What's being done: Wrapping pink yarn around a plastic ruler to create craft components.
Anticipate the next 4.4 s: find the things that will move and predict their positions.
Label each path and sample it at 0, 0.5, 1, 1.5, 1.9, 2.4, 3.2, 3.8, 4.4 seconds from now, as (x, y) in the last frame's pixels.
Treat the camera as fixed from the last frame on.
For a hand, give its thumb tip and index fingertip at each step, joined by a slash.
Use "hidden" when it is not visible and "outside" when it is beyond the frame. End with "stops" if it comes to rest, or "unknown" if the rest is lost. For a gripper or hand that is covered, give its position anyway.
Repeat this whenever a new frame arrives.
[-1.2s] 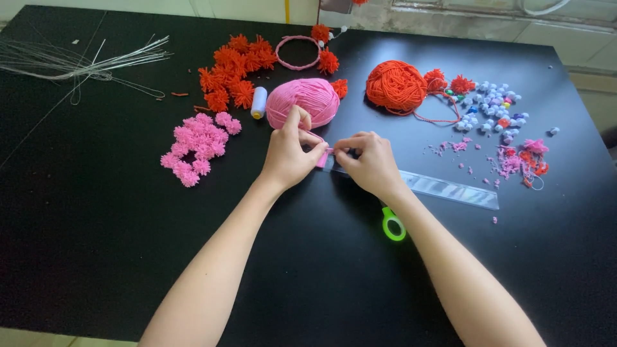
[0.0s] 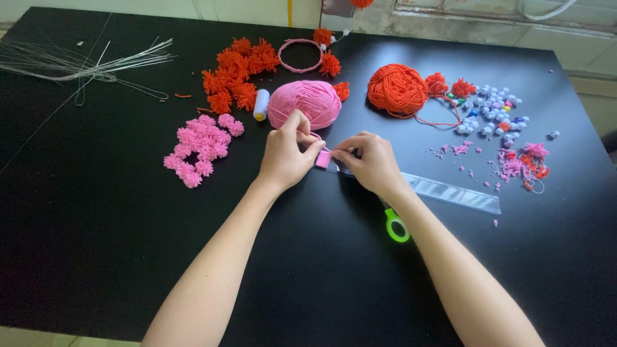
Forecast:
clear plastic ruler: (415, 184) (413, 186) (413, 187) (412, 198) stops
left hand: (323, 142)/(310, 134) (323, 138)/(315, 134) (325, 141)/(334, 133) (324, 141)/(324, 147) (319, 142)/(320, 146) (326, 143)/(327, 146) stops

